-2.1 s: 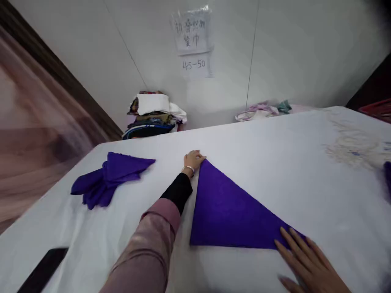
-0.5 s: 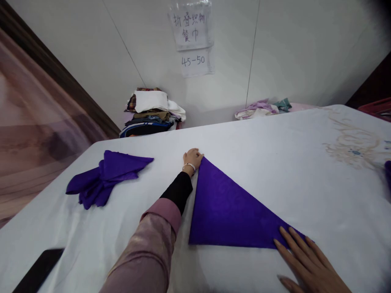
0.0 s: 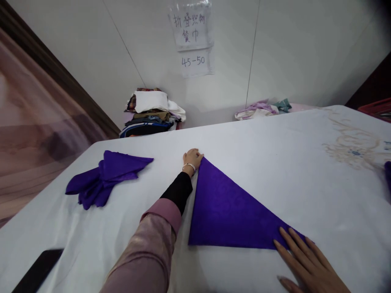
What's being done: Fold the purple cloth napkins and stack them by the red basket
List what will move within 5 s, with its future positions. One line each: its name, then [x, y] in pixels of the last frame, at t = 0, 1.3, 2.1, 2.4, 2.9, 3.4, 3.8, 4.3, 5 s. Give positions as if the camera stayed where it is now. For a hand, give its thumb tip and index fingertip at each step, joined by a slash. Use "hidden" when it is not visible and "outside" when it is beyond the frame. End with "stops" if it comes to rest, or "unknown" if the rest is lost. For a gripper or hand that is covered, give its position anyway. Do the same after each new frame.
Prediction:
purple cloth napkin: [230, 214] [230, 214] [230, 214] [230, 214] [230, 214] [230, 236] [235, 275] outside [233, 237]

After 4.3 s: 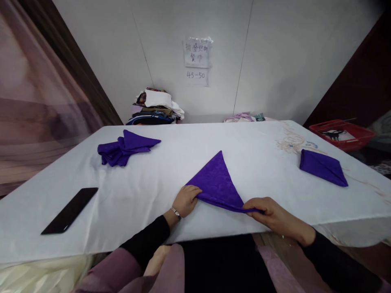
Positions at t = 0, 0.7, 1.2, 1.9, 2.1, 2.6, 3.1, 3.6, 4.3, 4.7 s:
purple cloth napkin: [216, 186] [215, 172] [210, 172] stops
left hand: [195, 198]/[204, 192] [186, 187]/[189, 180] [185, 187]/[188, 181] [188, 185]/[189, 183] [187, 185]/[189, 183] [188, 188]/[185, 188] [187, 190]/[185, 193] [185, 187]/[187, 191] [186, 188]/[185, 189] [187, 187]/[187, 188]
right hand: [249, 212]/[242, 214] [230, 152]/[230, 148] [220, 154]/[221, 149] [220, 155]/[219, 151] stops

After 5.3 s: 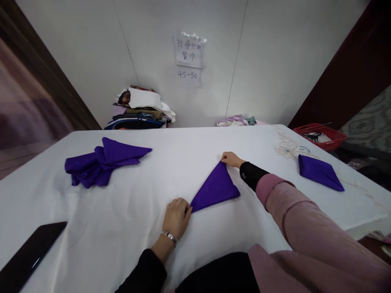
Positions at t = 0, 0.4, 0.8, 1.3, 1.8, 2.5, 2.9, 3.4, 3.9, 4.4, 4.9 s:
purple cloth napkin: [217, 189] [218, 188] [219, 183] [216, 183] [218, 194] stops
left hand: [189, 207]/[189, 211] [188, 206]/[189, 206] [184, 195]/[188, 188] [183, 193]/[187, 191] [182, 212]/[187, 211] [179, 225]/[194, 217] [218, 202]/[219, 194] unknown
right hand: [223, 161]/[222, 161] [227, 159]/[223, 157] [235, 153]/[231, 154] [253, 179]/[245, 176] [254, 204]/[247, 202] [255, 205]/[248, 204] [255, 205]/[249, 204] [251, 207]/[243, 203] [218, 208]/[218, 187] [234, 214]/[234, 193] unknown

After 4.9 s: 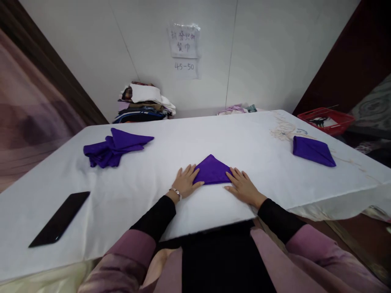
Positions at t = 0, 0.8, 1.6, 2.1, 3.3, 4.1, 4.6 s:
left hand: [203, 182]/[199, 169] [205, 174]/[202, 162] [202, 178]/[201, 165] [207, 176]/[202, 165] [207, 177]/[203, 166] [174, 187]/[177, 185] [172, 186]/[174, 187]

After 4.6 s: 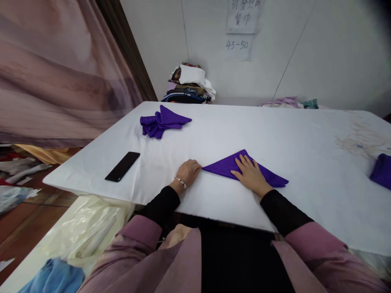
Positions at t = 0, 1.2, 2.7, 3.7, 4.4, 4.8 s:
purple cloth napkin: [243, 167] [243, 168] [242, 165] [262, 153] [252, 189] [251, 189]
left hand: [201, 168]/[202, 169] [223, 181]/[222, 165] [235, 163]/[232, 151] [242, 150]/[241, 149] [237, 204]/[252, 198] [246, 219]/[251, 216]

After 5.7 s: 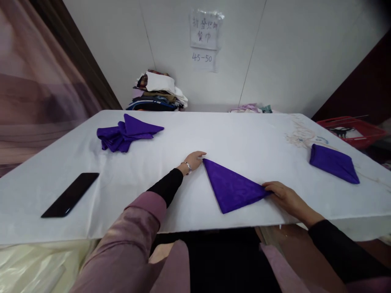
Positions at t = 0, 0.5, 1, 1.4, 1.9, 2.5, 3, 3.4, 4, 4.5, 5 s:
purple cloth napkin: [231, 188] [244, 184] [246, 185] [247, 185] [247, 183] [252, 187] [248, 185] [244, 197] [239, 194] [236, 189] [236, 189]
left hand: [201, 160]/[206, 154] [206, 166]/[207, 165] [204, 168]/[209, 172] [210, 169]/[209, 173] [211, 169]/[206, 172] [214, 173]/[215, 174] [219, 172]/[223, 164] [225, 180]/[232, 175] [232, 197]/[231, 196] [224, 204]/[226, 205] [226, 190]/[230, 191]
right hand: [271, 193]/[263, 192] [275, 180]/[269, 178] [276, 178]/[271, 175] [275, 178]/[272, 175] [277, 178]/[272, 174] [289, 181]/[281, 179] [294, 197]/[282, 191] [289, 214]/[274, 209] [237, 174]/[241, 177] [229, 168]/[233, 172] [230, 165]/[229, 162]

